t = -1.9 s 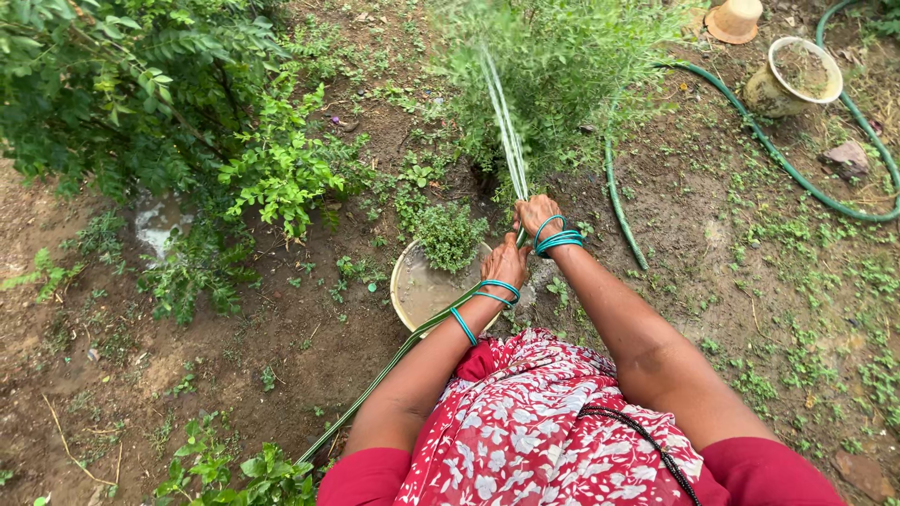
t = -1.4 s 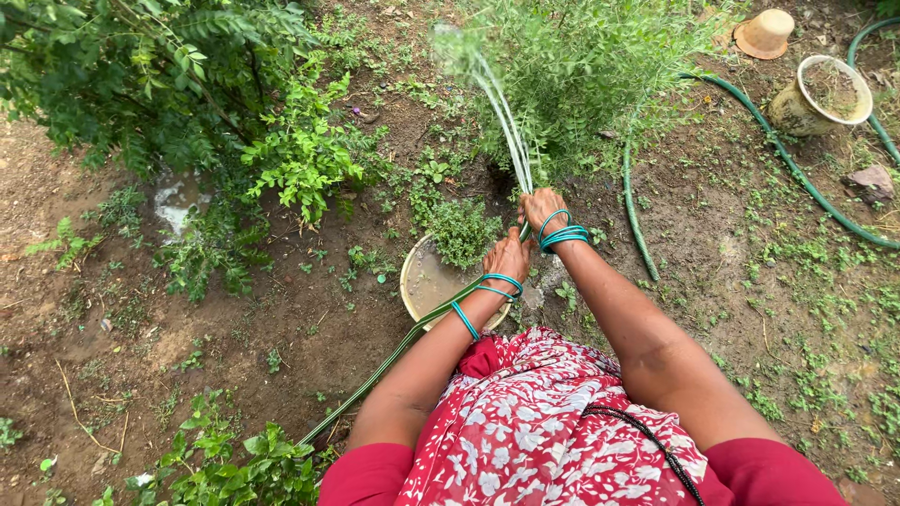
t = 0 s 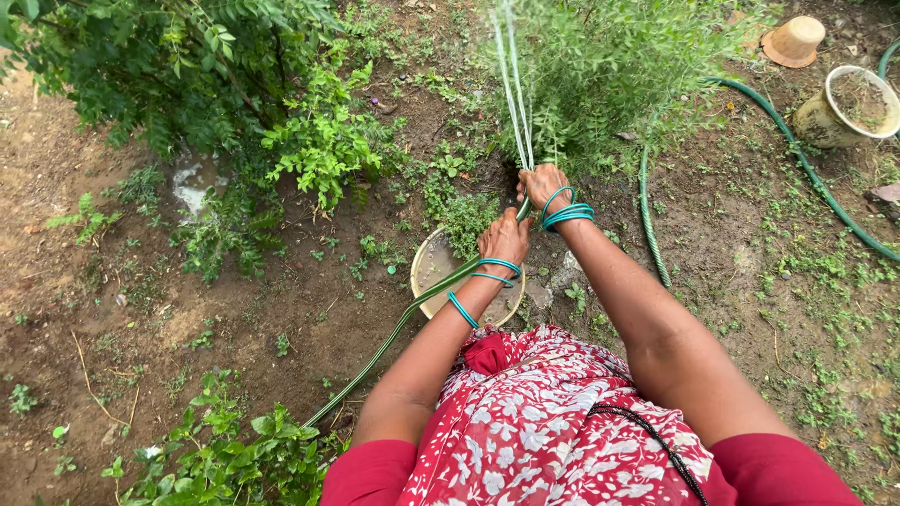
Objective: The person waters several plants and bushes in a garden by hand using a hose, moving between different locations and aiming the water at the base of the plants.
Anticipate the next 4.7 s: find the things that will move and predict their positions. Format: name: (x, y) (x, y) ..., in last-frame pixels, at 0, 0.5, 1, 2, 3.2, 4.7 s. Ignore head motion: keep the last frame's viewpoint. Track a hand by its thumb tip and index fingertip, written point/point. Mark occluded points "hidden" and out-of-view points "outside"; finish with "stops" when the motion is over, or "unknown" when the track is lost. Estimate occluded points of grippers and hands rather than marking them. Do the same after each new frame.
green striped garden hose: (423, 298) (424, 311) (413, 310) (393, 294) (412, 293) (427, 311)
left hand: (527, 221)/(513, 219) (529, 223)/(514, 223) (512, 219)/(497, 218) (486, 194)/(472, 196) (516, 201)/(505, 201) (544, 234)/(533, 229)
right hand: (522, 177)/(523, 190) (517, 180)/(518, 195) (498, 181)/(497, 192) (469, 151)/(470, 165) (513, 159)/(510, 166) (548, 207)/(544, 204)

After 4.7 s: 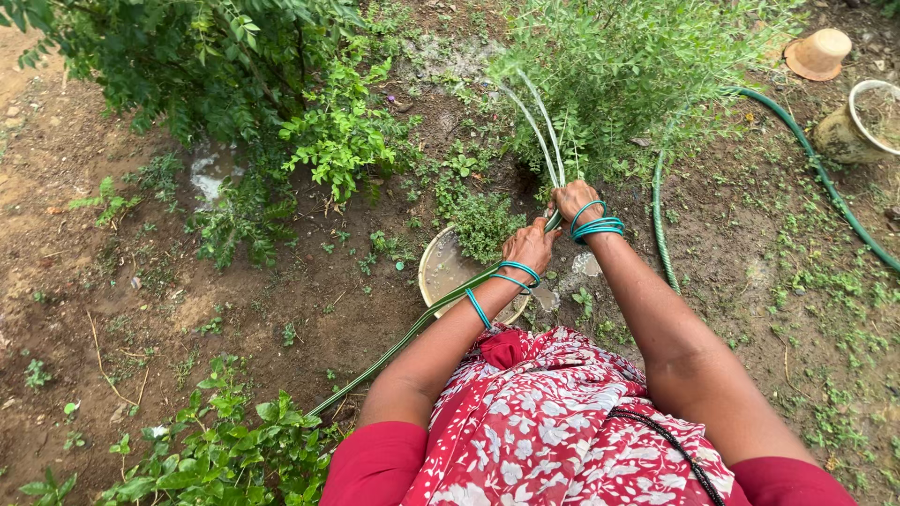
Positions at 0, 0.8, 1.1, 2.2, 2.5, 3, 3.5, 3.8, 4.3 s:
green striped garden hose: (435, 305) (430, 299) (429, 300) (438, 319) (439, 322) (437, 326) (433, 328) stops
left hand: (555, 232)/(544, 227) (543, 222)/(531, 221) (545, 224)/(531, 223) (562, 253)/(548, 250) (564, 258)/(551, 254) (561, 262)/(547, 261) (542, 255)/(527, 254) (530, 252)/(518, 250) (527, 258)/(511, 258)
right hand: (560, 207)/(556, 204) (543, 178)/(544, 194) (541, 192)/(546, 194) (556, 223)/(559, 223) (559, 230)/(559, 235) (559, 236)/(559, 234) (526, 225)/(530, 227) (515, 221)/(517, 220) (507, 223)/(511, 229)

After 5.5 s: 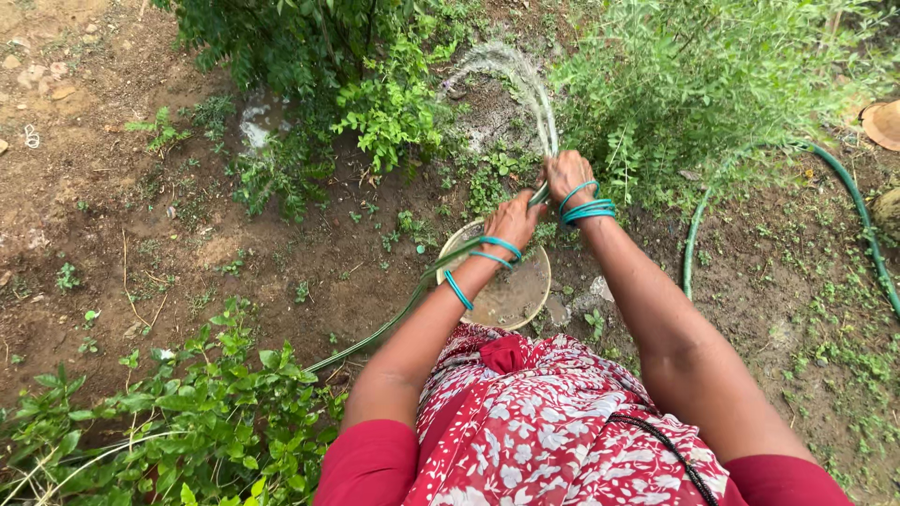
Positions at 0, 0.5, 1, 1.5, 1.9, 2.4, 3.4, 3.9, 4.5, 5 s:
green striped garden hose: (432, 271) (421, 230) (419, 228) (420, 234) (427, 239) (439, 238) (456, 259) (463, 269) (492, 274) (531, 288)
left hand: (541, 206)/(531, 201) (536, 150)/(527, 147) (528, 143)/(518, 140) (536, 147)/(526, 144) (551, 156)/(541, 152) (571, 172)/(563, 164) (603, 210)/(597, 200) (611, 224)/(600, 217) (638, 250)/(626, 244) (658, 273)/(647, 266)
right hand: (546, 157)/(553, 175) (540, 107)/(545, 119) (527, 115)/(534, 113) (538, 103)/(538, 114) (555, 122)/(558, 127) (586, 127)/(579, 136) (624, 171)/(618, 175) (626, 182)/(619, 186) (657, 215)/(649, 218) (677, 237)/(668, 243)

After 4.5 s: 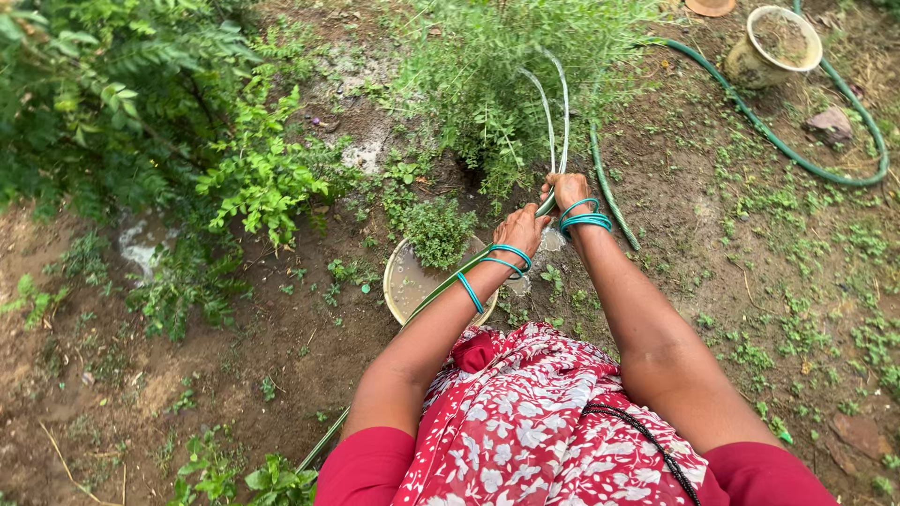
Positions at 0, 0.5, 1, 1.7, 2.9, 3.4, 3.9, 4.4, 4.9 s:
green striped garden hose: (432, 297) (473, 292) (513, 310) (607, 251) (614, 293) (603, 283) (582, 271) (576, 273) (600, 302)
left hand: (546, 217)/(534, 215) (573, 229)/(561, 225) (616, 264)/(605, 256) (608, 265)/(596, 258) (608, 306)/(598, 297) (599, 299)/(585, 291) (581, 287)/(568, 281) (575, 287)/(561, 281) (593, 317)/(585, 307)
right hand: (550, 174)/(545, 179) (575, 185)/(571, 193) (625, 222)/(618, 232) (630, 218)/(610, 228) (636, 265)/(625, 275) (619, 253)/(611, 265) (591, 239)/(586, 251) (581, 241)/(578, 253) (615, 273)/(607, 285)

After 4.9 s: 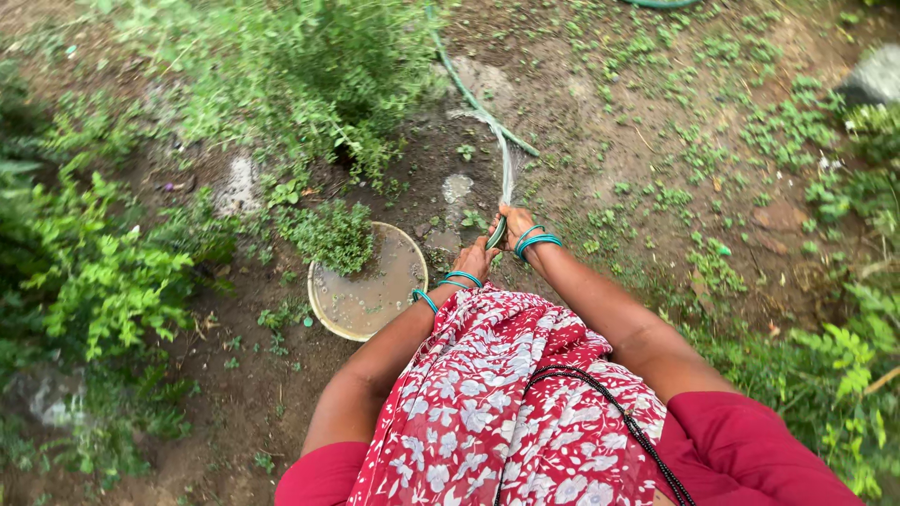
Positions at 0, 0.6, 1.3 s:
green striped garden hose: (496, 233) (543, 257) (586, 294)
left hand: (496, 250)/(487, 244) (539, 273)/(529, 264) (575, 308)/(572, 297)
right hand: (498, 200)/(495, 214) (560, 227)/(553, 237) (623, 277)/(609, 283)

